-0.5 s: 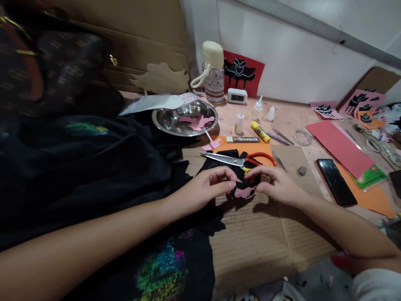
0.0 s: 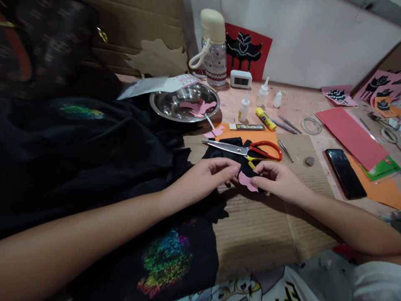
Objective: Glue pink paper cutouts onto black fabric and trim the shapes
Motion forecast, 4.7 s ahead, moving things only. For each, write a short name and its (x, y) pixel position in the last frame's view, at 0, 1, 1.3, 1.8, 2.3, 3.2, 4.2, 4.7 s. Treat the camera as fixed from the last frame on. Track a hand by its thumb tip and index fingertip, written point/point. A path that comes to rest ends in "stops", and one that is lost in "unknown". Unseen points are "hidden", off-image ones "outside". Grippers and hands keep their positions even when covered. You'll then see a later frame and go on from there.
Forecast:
black fabric piece with pink paper cutout: (248, 180) (247, 181) (246, 183) (246, 182) (246, 186) (262, 198) (279, 163) (277, 165)
left hand: (247, 171)/(241, 174) (243, 170)/(240, 180) (245, 178)/(237, 181) (245, 168)/(235, 182) (245, 175)/(238, 180) (207, 108)/(199, 108) (286, 152)/(270, 163) (280, 147)/(266, 160)
right hand: (248, 183)/(254, 180) (247, 183)/(251, 184) (245, 185)/(249, 185) (247, 184)/(250, 184) (244, 185)/(244, 183) (263, 200)/(265, 204) (276, 163)/(274, 168) (273, 164)/(274, 172)

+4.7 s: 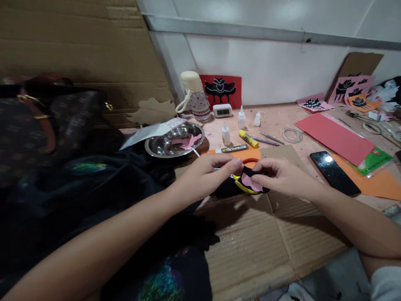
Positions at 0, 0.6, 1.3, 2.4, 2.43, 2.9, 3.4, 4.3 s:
scissors with red and yellow handles: (237, 179) (237, 179) (237, 179) (232, 172) (232, 172) (245, 173) (253, 169) (273, 158)
black fabric piece with pink paper cutout: (251, 180) (252, 177) (251, 165) (235, 143) (234, 143) (222, 142) (224, 144) (242, 156)
left hand: (246, 164)/(242, 177) (249, 171)/(245, 178) (254, 173)/(251, 172) (235, 150)/(229, 147) (234, 149)/(229, 147) (225, 152)/(222, 143) (228, 154)/(226, 145) (248, 164)/(246, 166)
right hand: (249, 179)/(252, 186) (249, 172)/(252, 181) (251, 165)/(252, 169) (252, 181)/(234, 169) (252, 182)/(234, 169) (248, 191)/(235, 170) unknown

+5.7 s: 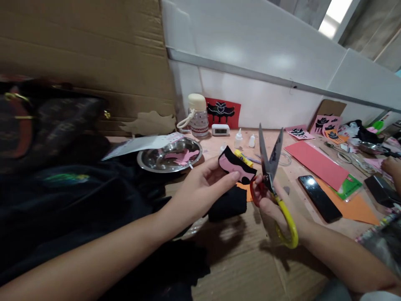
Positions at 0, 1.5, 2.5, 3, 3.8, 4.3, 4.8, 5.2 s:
scissors with red and yellow handles: (269, 182) (257, 190) (255, 188) stops
black fabric piece with pink paper cutout: (237, 167) (226, 170) stops
left hand: (248, 175)/(241, 178) (236, 169)/(227, 171) (238, 171)/(226, 175) (239, 171)/(226, 174) (244, 173)/(229, 172) (241, 175)/(230, 179) stops
right hand: (254, 200)/(254, 186) (250, 219)/(244, 196) (248, 217)/(244, 200) (246, 217)/(244, 198) (250, 229)/(243, 198) (253, 230)/(244, 198) (247, 221)/(246, 202) (252, 226)/(245, 199)

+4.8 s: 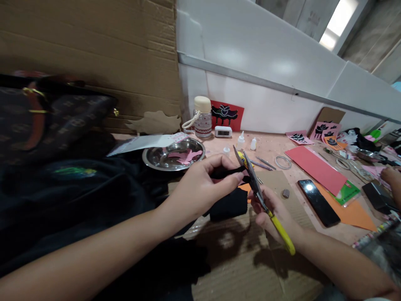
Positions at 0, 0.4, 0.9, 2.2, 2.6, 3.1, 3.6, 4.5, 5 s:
right hand: (250, 220)/(248, 202) (254, 225)/(247, 200) (258, 224)/(247, 199) (250, 219)/(249, 202) (251, 218)/(249, 202) (252, 219)/(249, 203) (252, 220)/(249, 203) (247, 221)/(249, 204) (245, 220)/(249, 203)

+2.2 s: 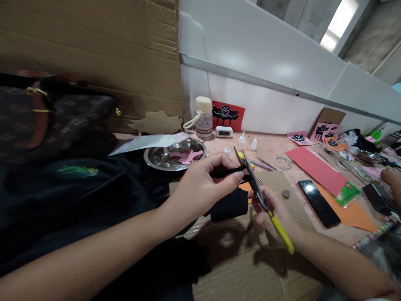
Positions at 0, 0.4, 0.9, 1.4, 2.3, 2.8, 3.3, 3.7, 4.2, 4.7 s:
scissors with red and yellow handles: (257, 190) (257, 189) (257, 189) (257, 190) (257, 190) (256, 190) (263, 182) (271, 185) (268, 187) hidden
black fabric piece with pink paper cutout: (232, 172) (233, 172) (233, 171) (233, 171) (233, 170) (232, 169) (237, 171) (245, 196) (255, 192) (242, 159)
left hand: (246, 173)/(235, 177) (246, 173)/(235, 177) (244, 173)/(235, 177) (246, 172)/(235, 177) (248, 173)/(235, 175) (249, 170)/(231, 173) (251, 178)/(243, 172) (250, 204)/(253, 193) (256, 198)/(252, 195) (245, 167)/(236, 172)
right hand: (251, 219)/(249, 202) (252, 218)/(250, 203) (253, 219)/(250, 203) (253, 220)/(250, 204) (248, 221)/(250, 204) (246, 220)/(250, 203) (258, 201)/(252, 191) (251, 199)/(258, 186) (249, 198)/(254, 191) unknown

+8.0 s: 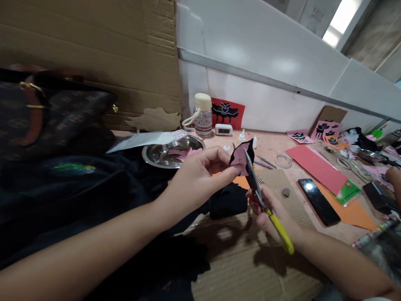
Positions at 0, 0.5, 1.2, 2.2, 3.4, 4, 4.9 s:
left hand: (245, 170)/(232, 173) (242, 173)/(232, 175) (242, 173)/(230, 173) (245, 175)/(232, 175) (249, 174)/(234, 175) (251, 177)/(235, 178) (247, 178)/(244, 186)
right hand: (249, 219)/(246, 199) (250, 220)/(246, 199) (250, 217)/(247, 200) (252, 220)/(247, 198) (251, 217)/(249, 200) (257, 224)/(246, 198) (253, 223)/(246, 201)

